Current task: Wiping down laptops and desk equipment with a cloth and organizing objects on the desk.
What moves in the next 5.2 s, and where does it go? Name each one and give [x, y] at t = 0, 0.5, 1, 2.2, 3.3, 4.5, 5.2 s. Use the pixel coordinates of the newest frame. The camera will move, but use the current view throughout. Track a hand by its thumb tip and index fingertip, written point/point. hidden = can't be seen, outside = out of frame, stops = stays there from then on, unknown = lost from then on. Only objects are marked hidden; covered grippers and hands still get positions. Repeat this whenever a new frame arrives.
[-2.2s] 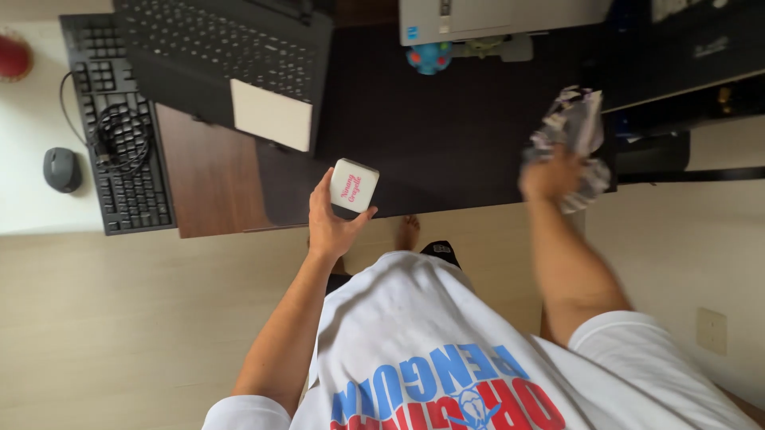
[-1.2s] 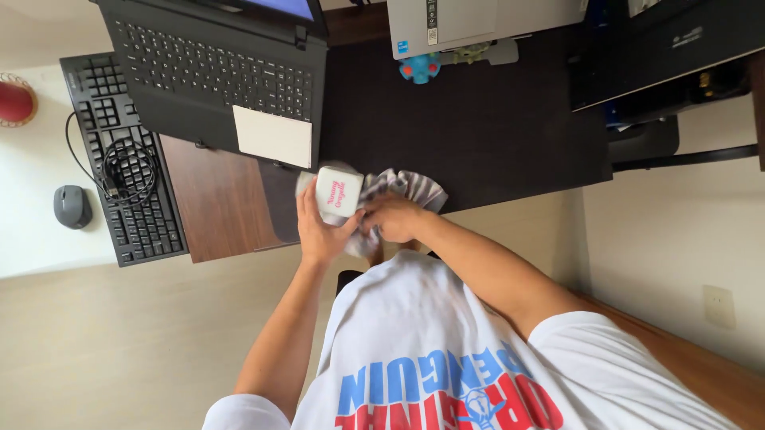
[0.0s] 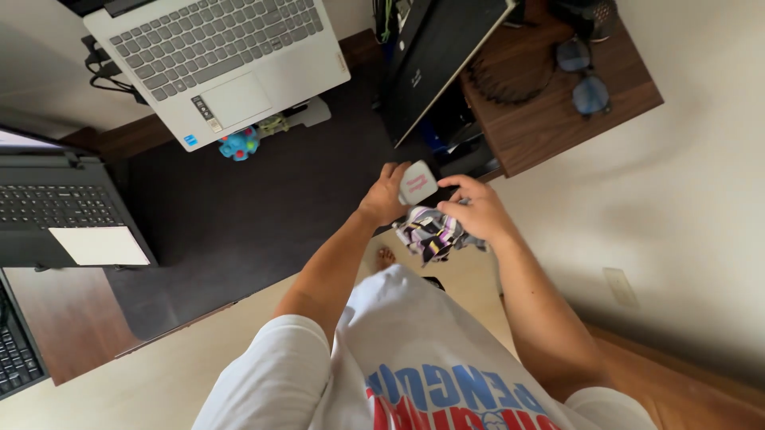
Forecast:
striped cloth: [433, 233] [413, 216] [415, 201] [398, 208] [303, 231] [340, 228] [340, 228]
small white box with pink lettering: [416, 184] [343, 32] stops
black keyboard with silver frame: [440, 62] [440, 62] [447, 47] [311, 177] [272, 186] [263, 181] [247, 175]
left hand: [414, 209]/[407, 161] [474, 74]/outside outside [225, 228]/[231, 206] [181, 211]/[163, 210] [155, 202]/[169, 202] [300, 252]/[277, 209]
right hand: [441, 207]/[441, 186] [434, 184]/[434, 143] [433, 165]/[437, 122] [399, 166]/[388, 140] [263, 217]/[267, 205] [334, 99]/[350, 124] [391, 156]/[404, 124]

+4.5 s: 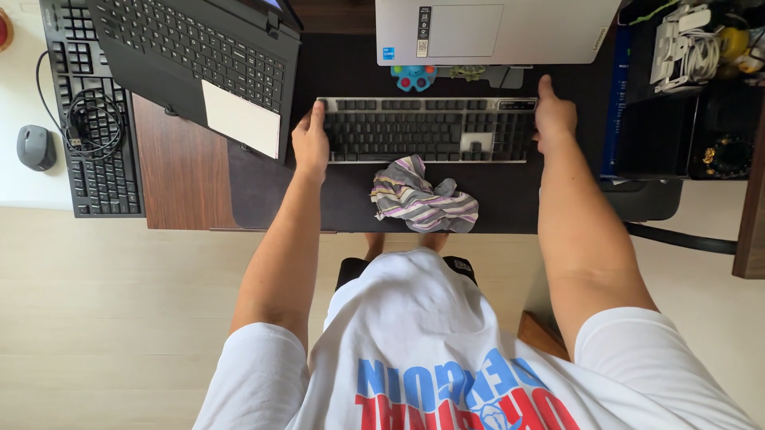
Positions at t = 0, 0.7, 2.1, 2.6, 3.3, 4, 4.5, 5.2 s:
black gaming mouse with lights: outside outside outside outside outside outside [574, 147] [557, 119]
left hand: [316, 103]/[319, 105] [442, 228]/[445, 175] [510, 222]/[514, 181] outside outside [690, 111]/[682, 83] [520, 197]/[522, 169] [456, 219]/[443, 174]
right hand: [544, 75]/[535, 108] [576, 171]/[612, 144] [589, 109]/[633, 85] outside outside outside [574, 157]/[635, 129] [543, 137]/[595, 105]

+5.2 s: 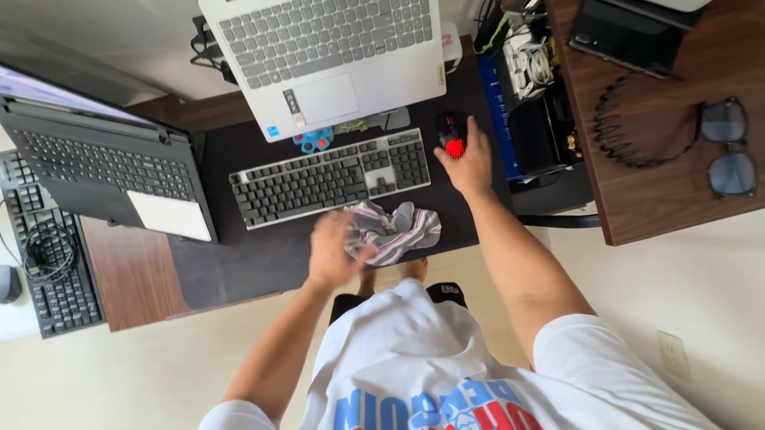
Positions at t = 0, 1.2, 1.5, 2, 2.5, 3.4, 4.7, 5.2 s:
blue-tinted glasses: [728, 148] [728, 148] [728, 148] outside [323, 237] [474, 171] outside [736, 62]
left hand: [372, 249]/[348, 212] [383, 263]/[365, 218] [411, 254]/[402, 206] [449, 243]/[441, 195] [287, 271]/[261, 244] [402, 262]/[393, 212] [563, 153]/[575, 91] [634, 138]/[642, 97]
right hand: [437, 155]/[469, 118] [439, 219]/[445, 209] outside outside [337, 235]/[337, 226] [479, 178]/[490, 177] outside [742, 77]/[751, 75]

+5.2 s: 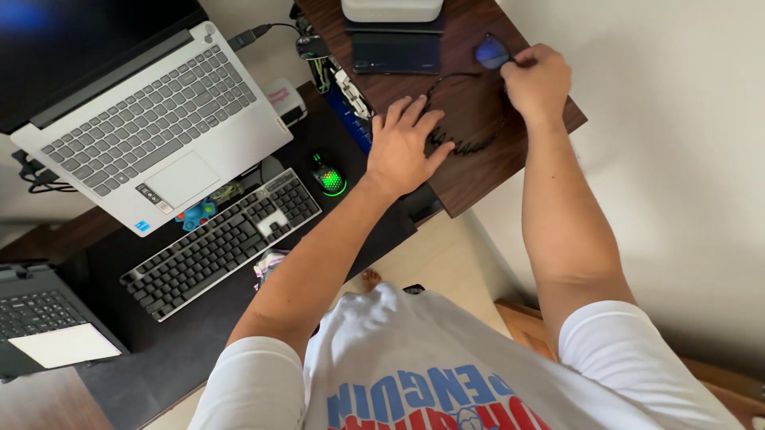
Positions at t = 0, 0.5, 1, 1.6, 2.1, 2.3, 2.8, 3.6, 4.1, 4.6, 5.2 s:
striped cloth: [269, 265] [269, 265] [269, 265] [314, 267] [384, 216] [343, 247] [274, 296] stops
blue-tinted glasses: [500, 60] [528, 74] stops
black speaker with phone case and bead bracelets on top: [410, 152] [410, 152] [410, 152] [410, 152] [410, 152] [410, 152] [410, 152] [410, 141] [452, 191] [509, 257] [240, 372]
left hand: [448, 146]/[438, 113] [394, 113]/[381, 78] [390, 105]/[382, 67] [326, 290]/[299, 265] [271, 343]/[238, 324] [274, 346]/[240, 326] [292, 322]/[274, 302] [387, 257]/[370, 229] [392, 255]/[376, 225] [317, 295]/[267, 274] [208, 400]/[163, 400]
right hand: [513, 67]/[520, 62] [486, 120]/[490, 94] [446, 147]/[446, 135] [334, 280]/[326, 262] [373, 240]/[366, 221] [321, 289]/[315, 267] [444, 247]/[443, 244] [437, 119]/[444, 102] [460, 145]/[467, 134] [503, 288]/[537, 230] [275, 413]/[208, 377]

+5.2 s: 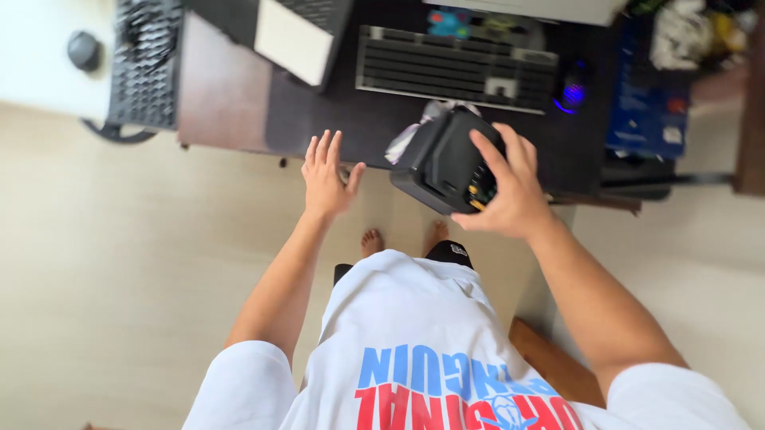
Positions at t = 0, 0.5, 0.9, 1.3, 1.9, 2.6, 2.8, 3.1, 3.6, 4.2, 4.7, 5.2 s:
striped cloth: [412, 134] [412, 134] [412, 134] [432, 145] [460, 139] stops
black gaming mouse with lights: [573, 86] [573, 86] [573, 86] [573, 86] [573, 86] [573, 86] [573, 86] [573, 86] [573, 86] [595, 186] [592, 196] hidden
black speaker with phone case and bead bracelets on top: [452, 161] [319, 120] [336, 111] stops
black organizer tray of cables and tools: [693, 36] [693, 36] [693, 36] [693, 36] [693, 36] [693, 36] [676, 52] [683, 95] [720, 225] [738, 230] [676, 181] [690, 188]
left hand: [362, 167]/[336, 133] [299, 187]/[268, 159] [301, 179]/[265, 149] [382, 192]/[380, 167] [504, 188]/[519, 154] [533, 197]/[540, 160] [533, 196]/[540, 160] [535, 198]/[539, 160] [550, 193]/[571, 153] [633, 182]/[637, 151] [635, 137]/[627, 124] [675, 124]/[667, 133]
right hand: [460, 214]/[478, 133] [340, 165]/[300, 94] [337, 170]/[307, 82] [435, 147]/[454, 122] [648, 226]/[645, 224] [670, 129]/[653, 127] [667, 127]/[653, 126] [683, 144]/[674, 141] [688, 234]/[696, 228] [693, 226]/[696, 222] [697, 224]/[693, 221] [710, 223]/[704, 221]

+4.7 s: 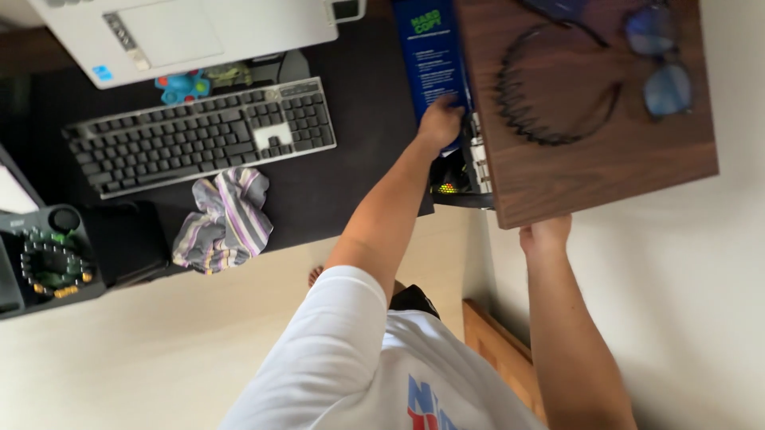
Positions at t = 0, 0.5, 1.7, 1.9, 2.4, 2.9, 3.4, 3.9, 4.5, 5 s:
striped cloth: [224, 221] [224, 221] [224, 221] [224, 221] [224, 221] [223, 222] [189, 302] [187, 336] [378, 260] [418, 171]
black gaming mouse with lights: [447, 182] hidden [443, 89] [447, 88] [365, 82] [374, 91] stops
black organizer tray of cables and tools: [480, 161] [495, 166] [542, 216] [542, 216] [536, 236] [483, 296] [263, 222] [192, 223] [220, 213] [220, 213]
left hand: [459, 105]/[451, 92] [466, 91]/[469, 100] [467, 116]/[417, 63] [469, 110]/[415, 59] [391, 99]/[326, 62] [276, 217]/[224, 185] [208, 320]/[197, 291] [202, 352]/[192, 324] [384, 279]/[377, 255] [447, 182]/[441, 154]
right hand: [544, 185]/[545, 179] [552, 183]/[553, 177] [549, 202]/[552, 190] [546, 201]/[550, 189] [543, 265]/[552, 247] [510, 329]/[518, 306] [330, 213]/[320, 194] [250, 195]/[244, 176] [490, 232]/[489, 225] [608, 93]/[600, 74]

